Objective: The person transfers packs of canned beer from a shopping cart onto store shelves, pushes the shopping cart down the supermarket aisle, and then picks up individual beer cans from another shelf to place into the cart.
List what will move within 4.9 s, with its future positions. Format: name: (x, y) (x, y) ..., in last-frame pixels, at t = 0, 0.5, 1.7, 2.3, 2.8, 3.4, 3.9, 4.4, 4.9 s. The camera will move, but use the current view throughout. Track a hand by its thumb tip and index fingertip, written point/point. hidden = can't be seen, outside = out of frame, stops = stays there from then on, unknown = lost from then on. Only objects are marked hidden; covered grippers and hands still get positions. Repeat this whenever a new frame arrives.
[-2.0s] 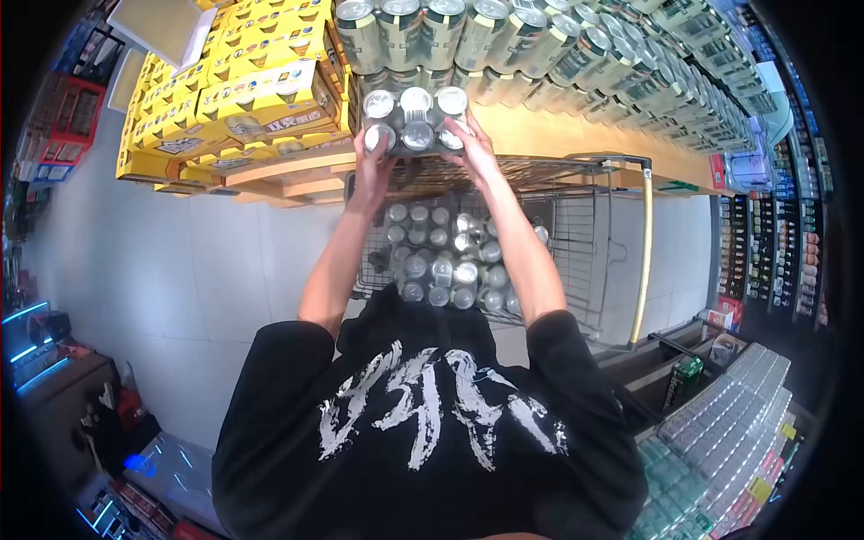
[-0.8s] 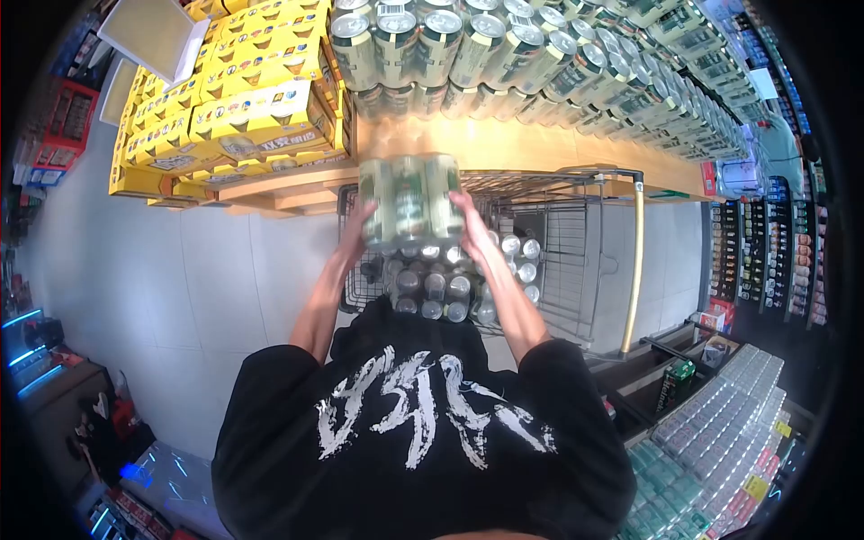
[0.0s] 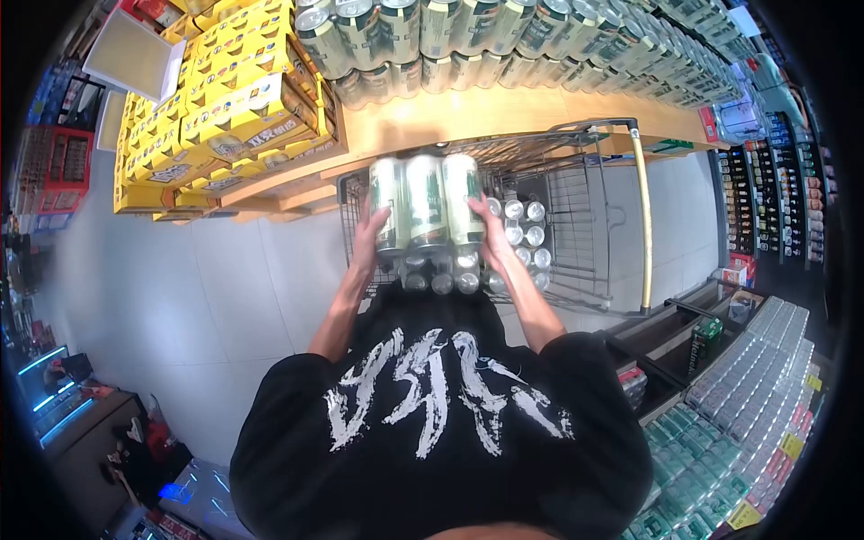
wire shopping cart: (513, 227) (513, 227) (513, 227) (513, 227) (520, 231) (538, 249) (543, 265) (552, 275) (574, 286)
six-pack of green beer cans: (425, 204) (425, 207) (436, 214) (444, 218) (450, 237) stops
left hand: (383, 210)/(381, 192) (389, 194)/(406, 202) (413, 191)/(410, 191) (407, 214)/(404, 207) (388, 298)/(383, 292) (407, 305)/(399, 297) (383, 314)/(372, 296) (410, 314)/(397, 274) (452, 304)/(433, 268)
right hand: (472, 202)/(469, 187) (455, 187)/(442, 204) (475, 196)/(464, 207) (563, 238)/(569, 225) (641, 257)/(644, 263) (640, 274)/(641, 276) (634, 302)/(634, 305) (634, 321)/(632, 324) (649, 334)/(653, 335)

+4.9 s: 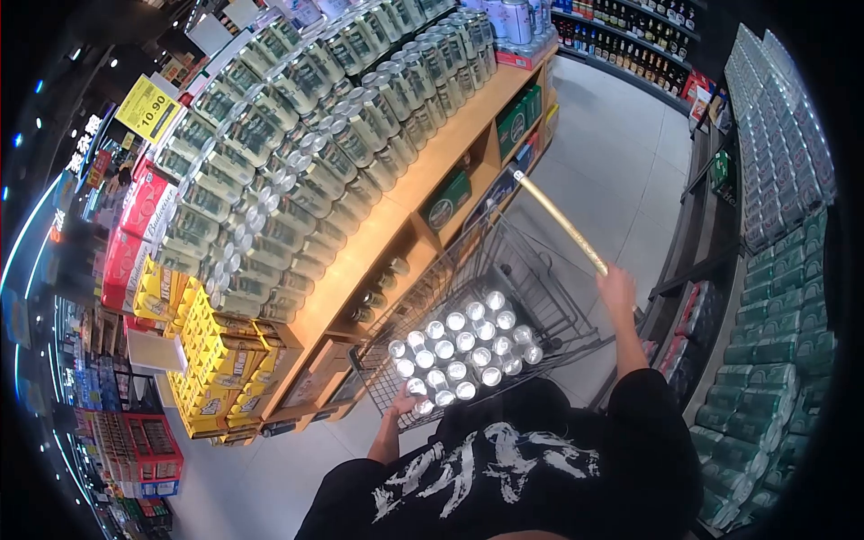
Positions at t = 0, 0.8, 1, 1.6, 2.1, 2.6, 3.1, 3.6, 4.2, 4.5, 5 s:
wire shopping cart: (475, 317) (503, 279) (502, 268) (500, 241) (516, 216) (543, 190) (559, 164) (564, 144) (560, 133) (560, 131) (560, 126)
left hand: (427, 398)/(406, 383) (445, 359)/(421, 350) (445, 353)/(419, 346) (460, 331)/(436, 335) (484, 303)/(463, 314) (515, 266)/(495, 276) (537, 232)/(519, 243) (548, 198)/(529, 209) (552, 176)/(534, 190) (555, 166)/(539, 179) (555, 162)/(540, 176)
right hand: (600, 274)/(608, 270) (598, 211)/(604, 214) (591, 197)/(596, 198) (586, 166)/(589, 166) (598, 142)/(602, 143) (623, 125)/(627, 128) (629, 104)/(634, 106) (629, 90)/(634, 91) (623, 75)/(629, 79) (623, 73)/(629, 77) (621, 69)/(627, 72)

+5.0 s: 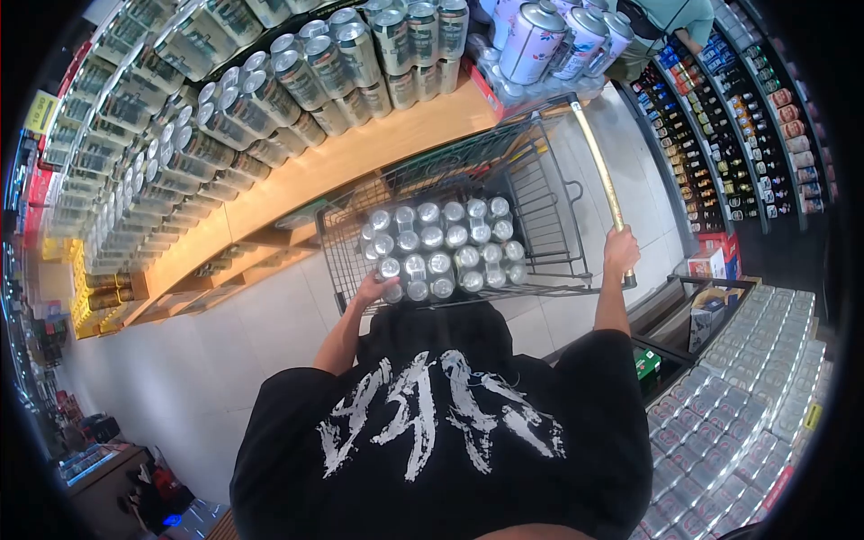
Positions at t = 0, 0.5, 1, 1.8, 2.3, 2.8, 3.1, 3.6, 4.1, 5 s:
six-pack of green beer cans: (405, 228) (405, 228) (405, 228) (405, 228) (420, 223) (418, 223) (416, 224) (415, 225) (416, 225) (396, 206)
left hand: (399, 279)/(386, 270) (406, 276)/(389, 279) (413, 273)/(391, 274) (398, 242)/(381, 229) (401, 236)/(390, 233) (396, 235)/(390, 237) (393, 236)/(384, 237) (392, 238)/(386, 237) (401, 231)/(386, 233) (374, 219)/(364, 222)
right hand: (616, 225)/(620, 235) (624, 222)/(628, 232) (623, 214)/(630, 216) (453, 241)/(462, 231) (440, 229)/(458, 217) (434, 225)/(451, 217) (438, 226)/(455, 216) (433, 226)/(453, 217) (430, 227)/(446, 226) (431, 209)/(439, 206)

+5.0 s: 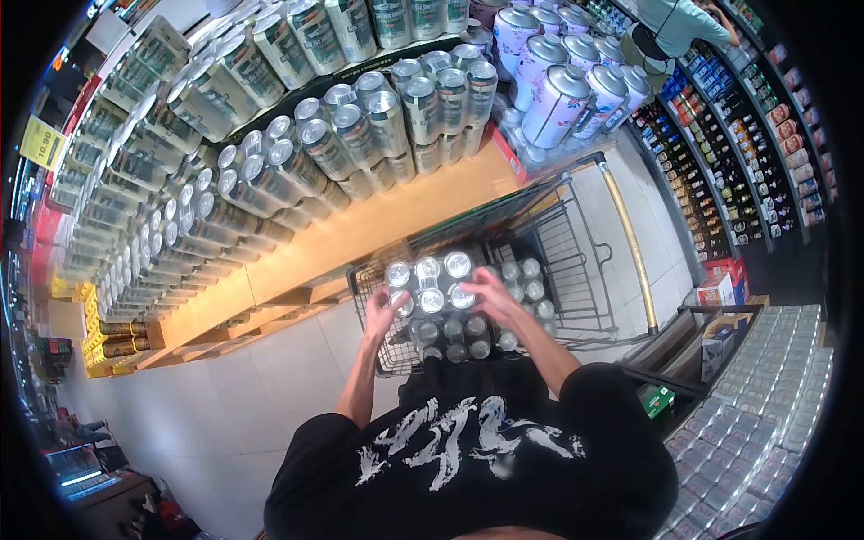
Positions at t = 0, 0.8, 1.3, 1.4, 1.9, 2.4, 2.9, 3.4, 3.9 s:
six-pack of green beer cans: (429, 283) (454, 182) (479, 159) stops
six-pack of green beer cans: (520, 279) (520, 279) (520, 279) (520, 279) (520, 279) (512, 282) (502, 277) (429, 253) (408, 218)
left hand: (407, 295)/(396, 296) (431, 193)/(420, 196) (464, 168)/(448, 173) (468, 163)/(451, 171) (455, 218)/(449, 214) (495, 283)/(476, 291) (480, 289)/(468, 296) (402, 272)/(393, 275) (379, 229)/(374, 232)
right hand: (465, 287)/(471, 282) (488, 180)/(491, 173) (513, 157)/(513, 160) (515, 160)/(510, 165) (530, 229)/(531, 235) (528, 273)/(532, 279) (527, 279)/(540, 284) (462, 245)/(479, 249) (434, 203)/(448, 207)

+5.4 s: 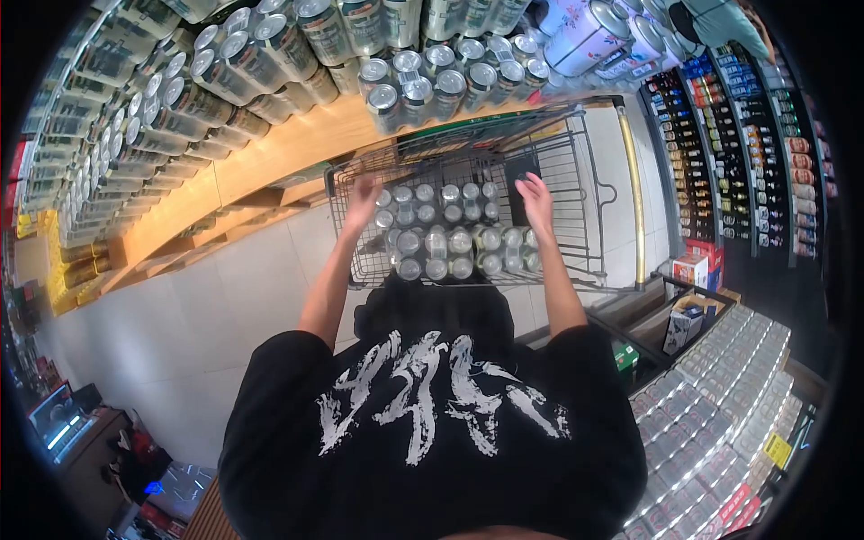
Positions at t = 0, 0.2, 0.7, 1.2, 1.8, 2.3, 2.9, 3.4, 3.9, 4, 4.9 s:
wire shopping cart: (479, 209) (479, 208) (482, 201) (480, 207) (462, 230) (451, 255) (423, 275) (403, 256) (397, 242) (397, 241) (395, 230)
left hand: (381, 185)/(373, 175) (383, 272)/(380, 265) (396, 294)/(390, 283) (409, 298)/(389, 285) (412, 329)/(388, 322) (371, 357)/(362, 347) (344, 370)/(339, 364) (323, 347)/(316, 339) (313, 329)/(306, 327) (312, 328)/(305, 325) (305, 300)/(306, 298)
right hand: (517, 182)/(526, 173) (609, 230)/(629, 226) (626, 231)/(629, 246) (627, 240)/(633, 249) (623, 253)/(624, 260) (608, 294)/(610, 294) (579, 312)/(586, 309) (563, 297)/(567, 298) (554, 286)/(556, 288) (555, 282)/(557, 283) (404, 282)/(409, 268)

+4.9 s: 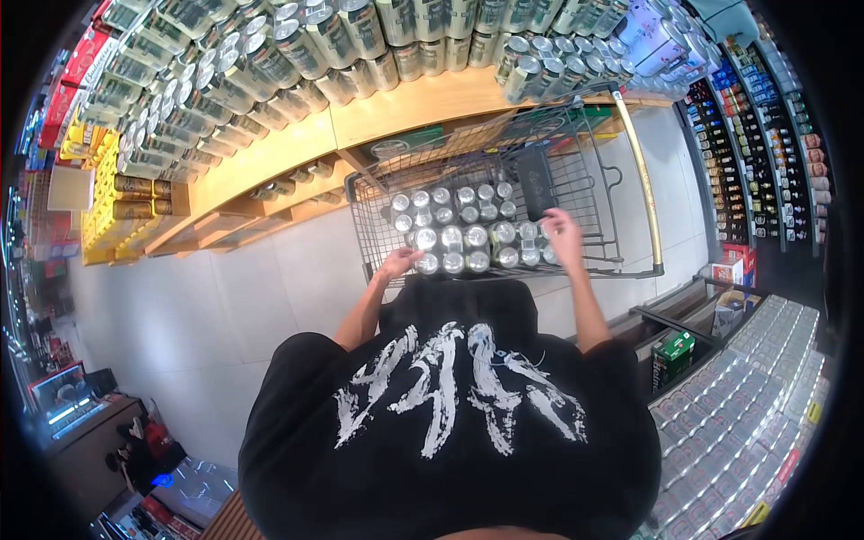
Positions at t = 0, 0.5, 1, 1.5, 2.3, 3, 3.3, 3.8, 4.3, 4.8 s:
six-pack of green beer cans: (452, 250) (453, 251) (452, 249) (441, 220) (448, 91) (450, 72) (459, 72) stops
left hand: (422, 252)/(415, 255) (423, 250)/(421, 254) (429, 248)/(419, 258) (419, 237)/(405, 246) (427, 89)/(413, 95) (436, 65)/(422, 74) (444, 63)/(431, 73) (433, 102)/(426, 104) (478, 230)/(468, 231) (499, 244)/(481, 242)
right hand: (545, 221)/(548, 210) (465, 252)/(494, 251) (464, 253)/(487, 247) (472, 221)/(489, 217) (481, 82)/(495, 90) (485, 66)/(495, 76) (495, 75)/(488, 86) (526, 148)/(527, 148) (537, 232)/(543, 243) (538, 231)/(535, 235)

